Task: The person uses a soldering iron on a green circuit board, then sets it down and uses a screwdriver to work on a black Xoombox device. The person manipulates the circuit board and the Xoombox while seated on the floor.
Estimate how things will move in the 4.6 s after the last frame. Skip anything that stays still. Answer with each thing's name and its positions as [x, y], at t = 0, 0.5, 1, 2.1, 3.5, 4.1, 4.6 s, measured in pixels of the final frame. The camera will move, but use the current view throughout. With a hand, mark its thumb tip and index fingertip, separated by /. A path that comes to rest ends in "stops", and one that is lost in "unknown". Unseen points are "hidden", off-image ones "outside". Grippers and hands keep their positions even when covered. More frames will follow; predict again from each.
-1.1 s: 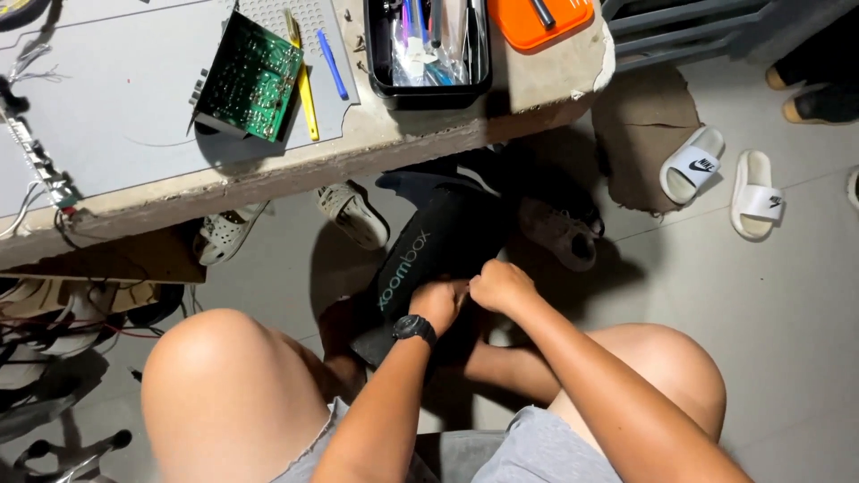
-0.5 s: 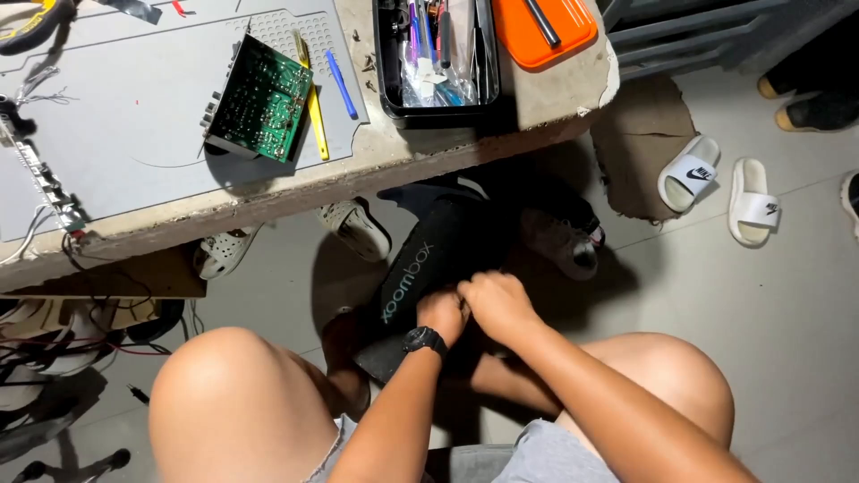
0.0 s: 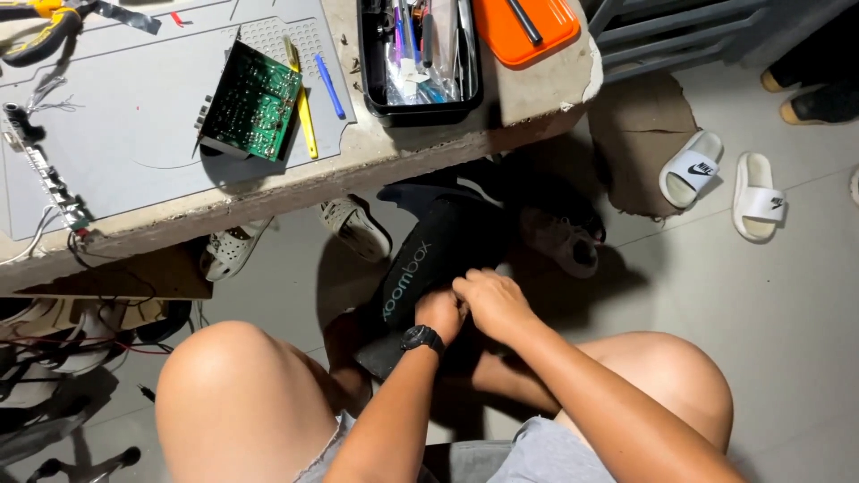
left hand: [465, 298]/[461, 303] [469, 301]/[463, 304] [471, 300]/[466, 299] [469, 300]/[461, 305] [405, 291]/[410, 291] [419, 291]/[419, 295] [419, 284]/[417, 293]
right hand: [464, 300]/[463, 303] [464, 293]/[468, 292] [466, 304]/[472, 289] [470, 295]/[468, 294] [481, 287]/[475, 286] [465, 299]/[468, 296] [468, 293]/[464, 294]

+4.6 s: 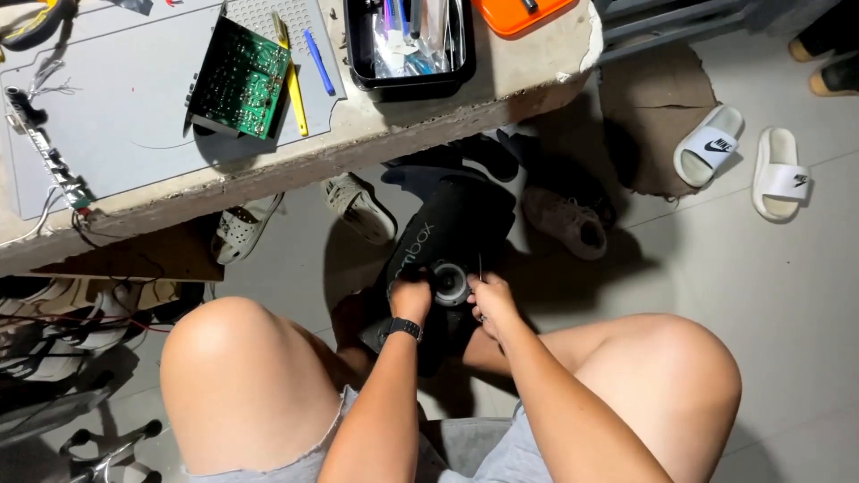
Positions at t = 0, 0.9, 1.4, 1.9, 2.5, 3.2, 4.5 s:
thin metal screwdriver: [481, 271] [477, 264] [478, 259] [468, 244] [470, 247] [472, 251] [481, 251]
small round speaker driver: [448, 282] [446, 279] [448, 276] [439, 262] [439, 264] [446, 269] [451, 273]
left hand: [422, 267]/[420, 276] [426, 267]/[422, 275] [424, 265]/[421, 272] [414, 261]/[416, 266] [419, 260]/[419, 275] [428, 258]/[427, 273] [444, 292]/[440, 276]
right hand: [470, 276]/[467, 277] [465, 272]/[464, 270] [469, 264]/[467, 269] [458, 249]/[459, 256] [459, 248]/[459, 256] [465, 258]/[460, 261] [471, 254]/[467, 264]

